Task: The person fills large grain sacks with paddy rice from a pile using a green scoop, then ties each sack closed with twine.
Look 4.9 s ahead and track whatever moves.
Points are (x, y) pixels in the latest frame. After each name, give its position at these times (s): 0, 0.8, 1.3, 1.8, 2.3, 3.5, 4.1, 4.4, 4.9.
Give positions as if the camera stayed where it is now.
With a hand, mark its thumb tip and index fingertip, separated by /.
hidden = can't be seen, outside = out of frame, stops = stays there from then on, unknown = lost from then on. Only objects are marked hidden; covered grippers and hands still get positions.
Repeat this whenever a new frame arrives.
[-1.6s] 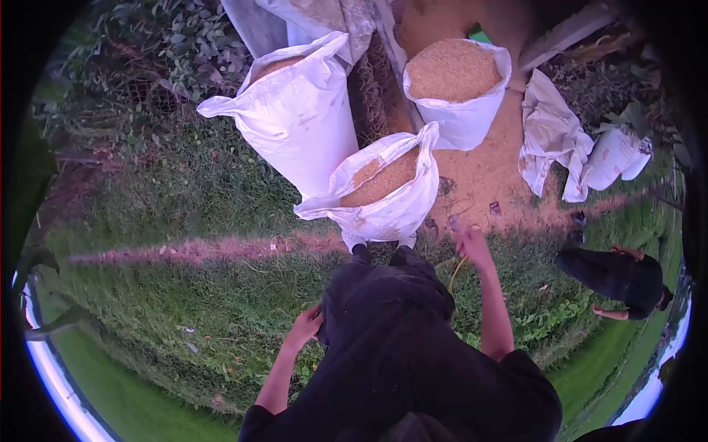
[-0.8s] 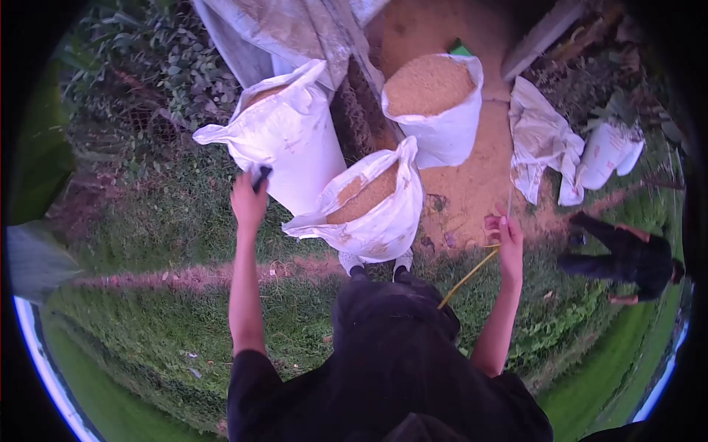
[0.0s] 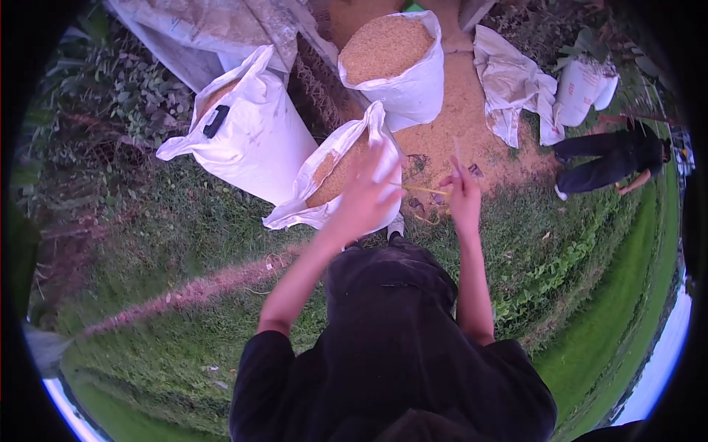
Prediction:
white woven sack of rice: (341, 179) (341, 179) (349, 181) (370, 187) (390, 181) (381, 184) (391, 179) stops
needle threaded with yellow twine: (448, 188) (417, 167) (370, 108) (406, 134) (447, 133) (451, 137) (555, 205) (567, 197) (589, 146)
left hand: (395, 185)/(396, 155) (369, 215)/(370, 209) (291, 202)/(288, 197) (318, 209)/(318, 205) (335, 197)/(336, 191) (308, 212)/(295, 208) (320, 170)/(276, 182) (424, 119)/(387, 107) (492, 60)/(482, 61)
right hand: (457, 172)/(455, 157) (423, 146)/(406, 142) (361, 109)/(376, 117) (404, 140)/(409, 137) (443, 137)/(442, 133) (456, 145)/(454, 145) (555, 207)/(550, 207) (566, 197)/(561, 199) (589, 148)/(585, 148)

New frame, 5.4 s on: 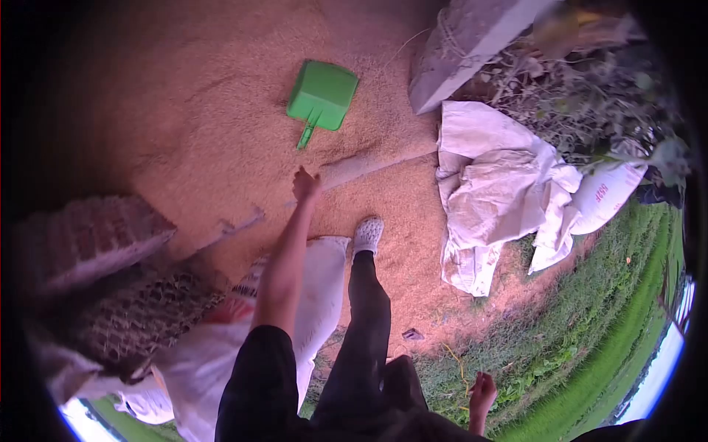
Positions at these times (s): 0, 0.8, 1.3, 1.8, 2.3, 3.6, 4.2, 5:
green plastic scoop: (322, 97) (336, 102) (342, 99) (290, 186) (279, 161) (270, 256) outside outside
needle threaded with yellow twine: (465, 378) (474, 341) (474, 349) hidden hidden hidden hidden outside
left hand: (319, 174)/(299, 166) (344, 144)/(338, 147) (357, 124)/(355, 121) (312, 229)/(298, 224) (296, 176)/(301, 180) (322, 280)/(321, 273) outside outside
right hand: (482, 375)/(478, 379) (490, 333)/(487, 334) (491, 336)/(488, 337) (475, 317)/(471, 319) (478, 318)/(474, 320) (524, 378)/(521, 373) outside outside

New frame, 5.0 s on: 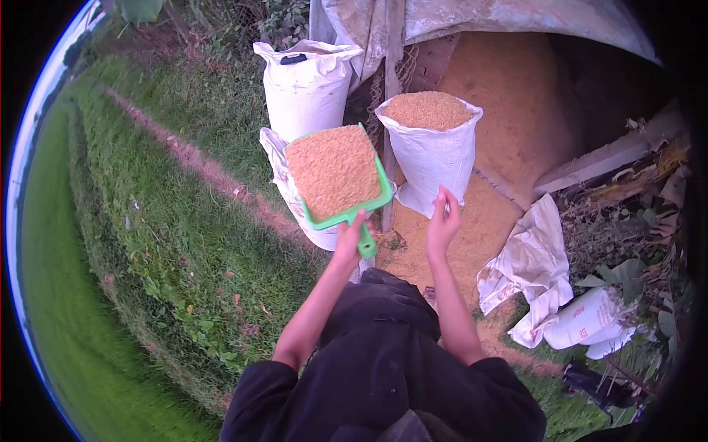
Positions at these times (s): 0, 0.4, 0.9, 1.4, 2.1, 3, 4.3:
white woven sack of rice: (297, 199) (350, 199) (323, 180) (315, 166) (317, 183) (335, 160) (330, 182)
green plastic scoop: (337, 179) (313, 198) (320, 206) (333, 177) (338, 157) (340, 144) (334, 99)
needle threaded with yellow twine: (447, 199) (358, 148) (369, 144) (360, 140) (337, 130) (366, 175) (450, 215)
left hand: (362, 210)/(365, 217) (317, 241)/(317, 248) (314, 245)/(310, 249) (294, 184)/(310, 200) (331, 181)/(316, 171) (315, 112)/(302, 112) (320, 37)/(295, 45)
right hand: (442, 196)/(440, 189) (357, 171)/(366, 160) (372, 152)/(377, 156) (365, 155)/(367, 151) (344, 139)/(345, 139) (371, 167)/(371, 168) (432, 224)/(434, 222)

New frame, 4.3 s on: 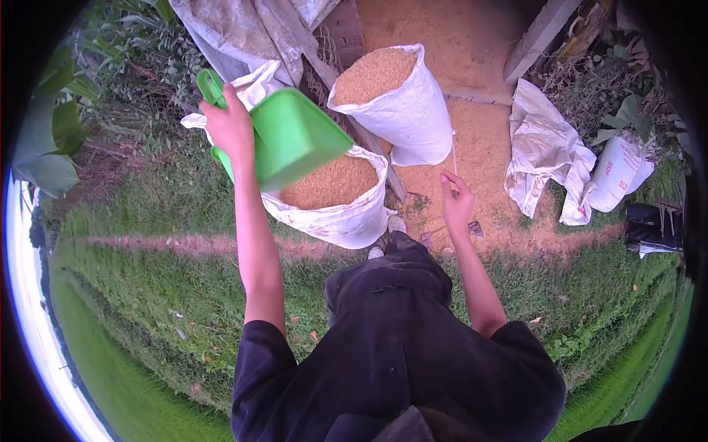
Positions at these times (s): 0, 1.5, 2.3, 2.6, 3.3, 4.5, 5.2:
white woven sack of rice: (332, 199) (312, 183) (314, 188) (319, 208) (316, 210) (313, 202) (327, 205)
green plastic scoop: (288, 137) (233, 255) (268, 252) stops
needle threaded with yellow twine: (455, 161) (306, 133) hidden hidden hidden (322, 207) (342, 216)
left hand: (232, 84)/(215, 105) (206, 236)/(207, 256) (260, 190)/(265, 196) (256, 213)/(256, 218) (249, 221)/(252, 222) (280, 196)/(283, 185) (310, 196)/(310, 174)
right hand: (445, 179)/(445, 175) (312, 146)/(316, 138) (378, 151)/(398, 153) (386, 180)/(395, 190) (388, 187)/(400, 197) (319, 231)/(327, 219) (342, 236)/(343, 228)

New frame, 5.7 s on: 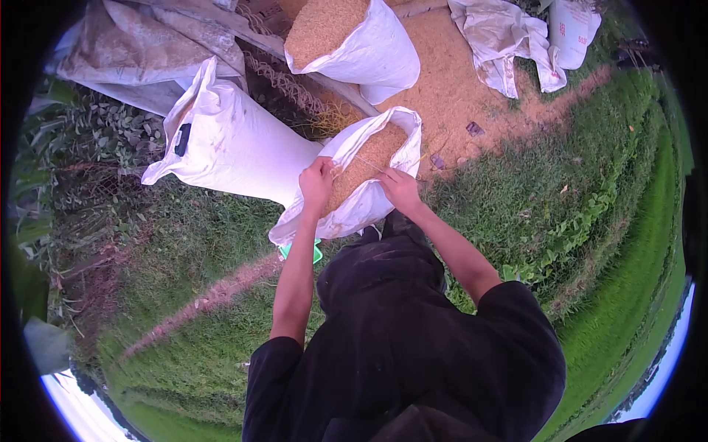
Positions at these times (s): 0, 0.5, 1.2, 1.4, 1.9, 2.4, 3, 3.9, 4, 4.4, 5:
white woven sack of rice: (354, 177) (355, 171) (364, 186) (351, 177) (348, 179) (346, 178) (343, 179) stops
needle threaded with yellow twine: (372, 166) (395, 163) (415, 166) (417, 166) (415, 171) (413, 175) (407, 170) (399, 165) (402, 166) (406, 167) (424, 176)
left hand: (330, 163)/(330, 161) (336, 154)/(325, 147) (402, 149)/(385, 124) (393, 153)/(383, 131) (384, 146)/(380, 140) (386, 145)/(381, 141) (386, 146)/(382, 142) (388, 152)/(385, 144) stops
right hand: (381, 183)/(379, 179) (399, 181)/(397, 169) (416, 172)/(414, 167) (417, 171)/(415, 166) (419, 177)/(416, 171) (416, 181)/(412, 176) (409, 173)/(405, 169) (399, 157)/(397, 157) (402, 160)/(400, 162) (408, 166)/(405, 169) (409, 158)/(410, 160)

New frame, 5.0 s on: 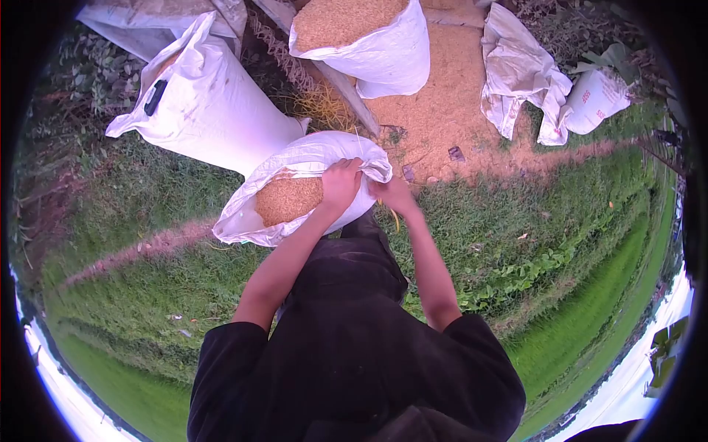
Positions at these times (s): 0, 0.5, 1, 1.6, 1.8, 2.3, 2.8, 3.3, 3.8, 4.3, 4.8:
needle threaded with yellow twine: (387, 204) (358, 145) (348, 105) (315, 67) (347, 83) (374, 86) (279, 173) (295, 185) (380, 189) (378, 176) (314, 151)
left hand: (360, 173)/(360, 167) (362, 172)/(361, 166) (367, 168)/(364, 162) (356, 131)/(354, 130) (344, 117)/(345, 117) (262, 107)/(266, 103) (225, 167)/(221, 151) (299, 199)/(301, 191) (371, 172)/(345, 132) (369, 137)/(361, 138) (389, 166)/(384, 159)
right hand: (379, 181)/(379, 184) (353, 148)/(364, 146) (340, 91)/(346, 100) outside outside (441, 15)/(416, 29) (298, 157)/(298, 162) (322, 179)/(320, 178) (393, 189)/(383, 186) (395, 168)/(386, 167) (324, 157)/(330, 159)

